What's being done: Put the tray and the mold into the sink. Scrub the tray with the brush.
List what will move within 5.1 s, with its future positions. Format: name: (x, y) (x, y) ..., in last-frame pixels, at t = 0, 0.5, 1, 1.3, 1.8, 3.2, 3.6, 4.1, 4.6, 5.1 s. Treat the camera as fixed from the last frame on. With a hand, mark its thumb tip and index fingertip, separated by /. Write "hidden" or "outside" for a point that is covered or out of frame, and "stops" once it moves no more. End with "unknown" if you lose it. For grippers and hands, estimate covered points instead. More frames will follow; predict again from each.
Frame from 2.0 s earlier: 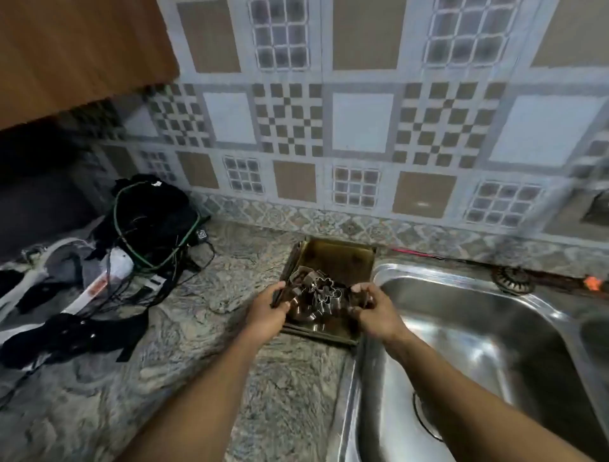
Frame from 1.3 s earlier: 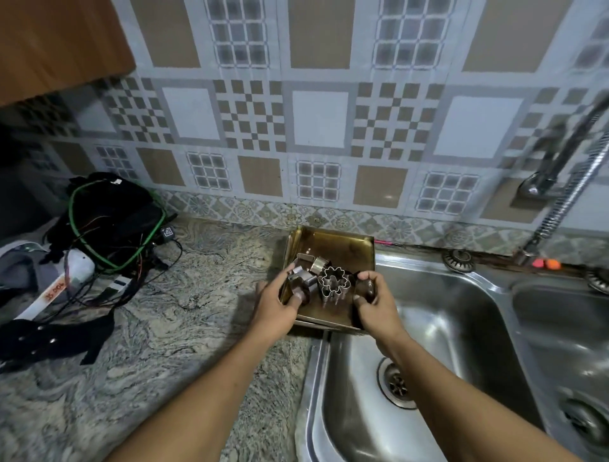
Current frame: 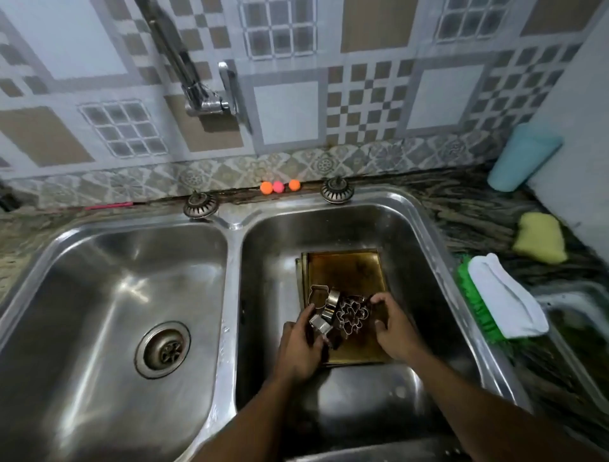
brown metal baking tray: (348, 305) (347, 306) (347, 306) (347, 306) (347, 306) (394, 282) (427, 296) (417, 297) (343, 298) (267, 265)
bunch of metal cookie molds: (338, 312) (333, 313) (334, 314) (346, 370) (348, 394) stops
white scrub brush with green bristles: (501, 297) (501, 297) (501, 297) (501, 297) (501, 297) (494, 283) (608, 325) (587, 289) (367, 236) (296, 255)
left hand: (322, 337)/(314, 301) (309, 328)/(321, 304) (313, 326)/(323, 311) (326, 379)/(334, 365) (313, 388)/(326, 355) (335, 290)/(333, 252) (375, 302)/(367, 259) (362, 298)/(354, 258) (291, 296)/(280, 250) (216, 274)/(208, 234)
right hand: (375, 325)/(366, 302) (349, 317)/(345, 301) (350, 315)/(347, 305) (369, 372)/(363, 363) (384, 347)/(375, 342) (508, 277)/(504, 256) outside (598, 270)/(597, 251) (374, 219)/(380, 194) (298, 244)/(303, 224)

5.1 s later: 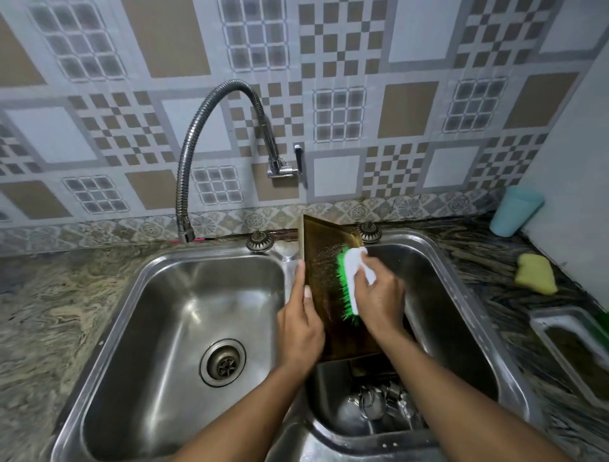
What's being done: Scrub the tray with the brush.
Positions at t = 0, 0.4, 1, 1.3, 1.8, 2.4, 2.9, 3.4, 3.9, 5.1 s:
brown metal baking tray: (333, 286) (313, 280) (322, 289) (361, 286) (399, 301) (431, 337) (441, 340) (430, 361) (357, 342) (304, 323)
white scrub brush with green bristles: (355, 279) (325, 309) (371, 306) (430, 298) (440, 284) (575, 313) (585, 344) (404, 280) (339, 281) (346, 342)
left hand: (304, 289)/(298, 262) (281, 285)/(276, 258) (283, 293)/(277, 268) (312, 286)/(308, 264) (398, 267)/(368, 259) (424, 288)/(394, 257) (424, 291)/(407, 260) (385, 285)/(377, 257) (316, 271)/(309, 245) (267, 275)/(266, 258)
right hand: (358, 271)/(359, 257) (333, 301)/(332, 284) (379, 295)/(378, 279) (430, 275)/(424, 275) (429, 301)/(425, 295) (592, 307)/(588, 291) (598, 338)/(591, 322) (422, 269)/(416, 243) (355, 272)/(353, 249) (357, 331)/(360, 304)

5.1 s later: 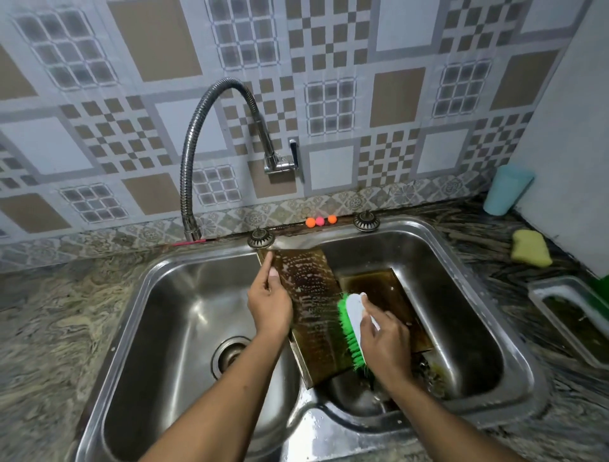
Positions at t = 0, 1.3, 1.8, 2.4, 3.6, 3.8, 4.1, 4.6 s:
brown metal baking tray: (312, 312) (304, 268) (241, 314) (232, 360) stops
brown metal baking tray: (385, 303) (385, 303) (385, 303) (385, 303) (384, 312) (384, 312) (391, 310) (404, 296)
white scrub brush with green bristles: (355, 327) (333, 263) (271, 301) (258, 342) (418, 320) (416, 317) (425, 313) (458, 279)
left hand: (272, 269)/(270, 252) (297, 231)/(284, 211) (195, 331)/(188, 303) (183, 370)/(189, 346) (362, 340)/(362, 328) (362, 334)/(357, 321) (370, 320)/(352, 292) (375, 295)/(363, 268)
right hand: (364, 315)/(366, 289) (321, 314)/(316, 272) (260, 321)/(256, 301) (255, 348)/(256, 334) (421, 321)/(413, 310) (421, 318)/(412, 307) (430, 308)/(422, 298) (465, 273)/(457, 262)

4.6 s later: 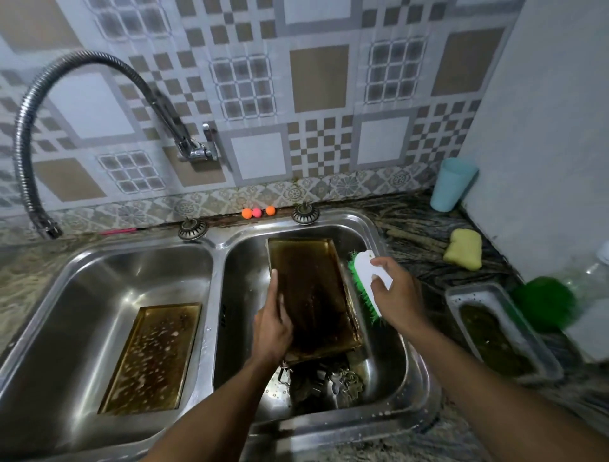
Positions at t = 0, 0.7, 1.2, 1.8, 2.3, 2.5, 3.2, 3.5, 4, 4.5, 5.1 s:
brown metal baking tray: (312, 298) (344, 302) (329, 302) (264, 313) (208, 292) (202, 290) (217, 296) (230, 299) (298, 291) (309, 286) (336, 315)
white scrub brush with green bristles: (368, 282) (485, 321) (452, 288) (241, 267) (187, 290) (206, 303) (214, 327) (232, 327) (333, 280) (339, 295) (490, 317)
left hand: (283, 296)/(273, 267) (305, 298)/(294, 269) (287, 298)/(274, 269) (215, 297)/(207, 266) (152, 287)/(144, 258) (148, 286)/(139, 256) (161, 289)/(157, 261) (175, 289)/(171, 262) (233, 287)/(228, 264) (325, 275)/(294, 252) (324, 288)/(313, 257)
right hand: (375, 276)/(370, 264) (493, 314)/(494, 301) (464, 276)/(464, 266) (248, 258)/(247, 235) (199, 278)/(200, 257) (216, 293)/(218, 270) (225, 321)/(227, 296) (244, 320)/(243, 296) (325, 277)/(315, 295) (326, 326)/(324, 301) (499, 312)/(498, 297)

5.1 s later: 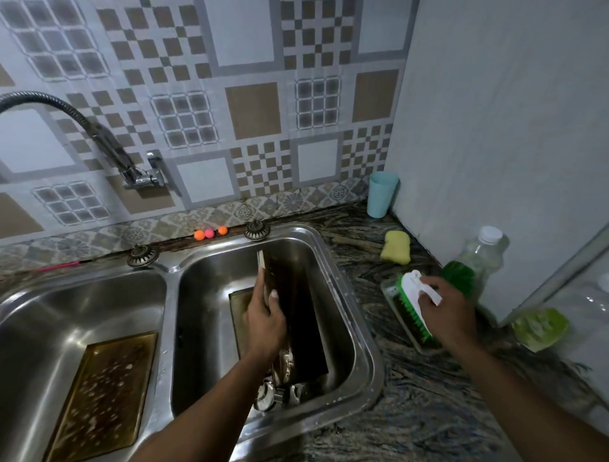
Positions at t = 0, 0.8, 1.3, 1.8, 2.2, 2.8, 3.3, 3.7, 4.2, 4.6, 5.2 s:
brown metal baking tray: (290, 319) (253, 338) (183, 335) (153, 328) (139, 339) (142, 331) (115, 292) (112, 331) (80, 407) (97, 396) (96, 397)
white scrub brush with green bristles: (416, 300) (243, 287) (153, 306) (120, 341) (163, 353) (201, 343) (116, 292) (151, 320) (118, 365) (112, 381) (257, 317)
left hand: (274, 293)/(262, 266) (214, 292)/(207, 263) (146, 297)/(146, 271) (115, 302)/(115, 283) (97, 310)/(97, 289) (90, 303)/(91, 282) (104, 268)/(102, 237) (69, 334)/(68, 309) (14, 420)/(31, 392) (57, 411)/(56, 384) (204, 331)/(206, 324)
right hand: (421, 295)/(420, 282) (259, 276)/(257, 255) (168, 291)/(170, 267) (139, 328)/(140, 301) (176, 338)/(183, 312) (207, 332)/(212, 309) (95, 341)/(101, 295) (138, 339)/(128, 320) (107, 372)/(111, 361) (110, 377)/(106, 370) (260, 309)/(254, 304)

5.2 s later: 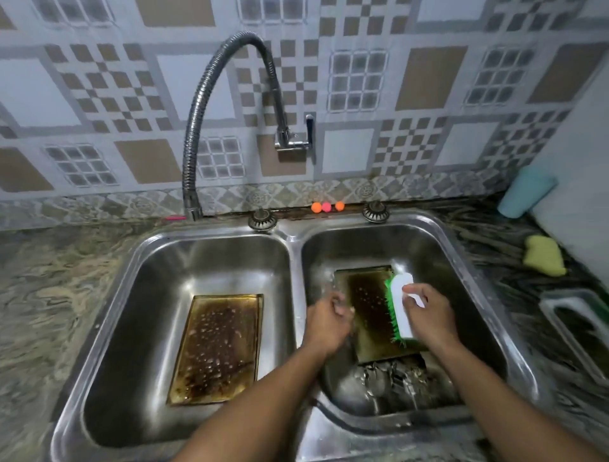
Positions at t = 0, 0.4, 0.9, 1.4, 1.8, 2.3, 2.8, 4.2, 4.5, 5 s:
brown metal baking tray: (374, 312) (376, 311) (389, 303) (404, 278) (438, 276) (462, 291) (457, 288) (325, 257) (314, 268) (326, 269)
white scrub brush with green bristles: (402, 305) (425, 330) (440, 311) (481, 281) (562, 289) (587, 329) (575, 286) (317, 294) (332, 299) (401, 285)
left hand: (345, 309)/(346, 302) (368, 339)/(358, 318) (371, 308)/(366, 281) (374, 291)/(369, 256) (408, 285)/(404, 250) (428, 295)/(428, 258) (420, 291)/(413, 256) (284, 269)/(280, 240) (280, 271)/(274, 241) (278, 272)/(272, 244)
right hand: (405, 297)/(399, 291) (428, 323)/(422, 318) (443, 306)/(439, 301) (488, 277)/(483, 267) (575, 280)/(573, 269) (593, 322)/(589, 308) (597, 274)/(594, 263) (336, 294)/(334, 263) (345, 295)/(346, 264) (418, 277)/(426, 257)

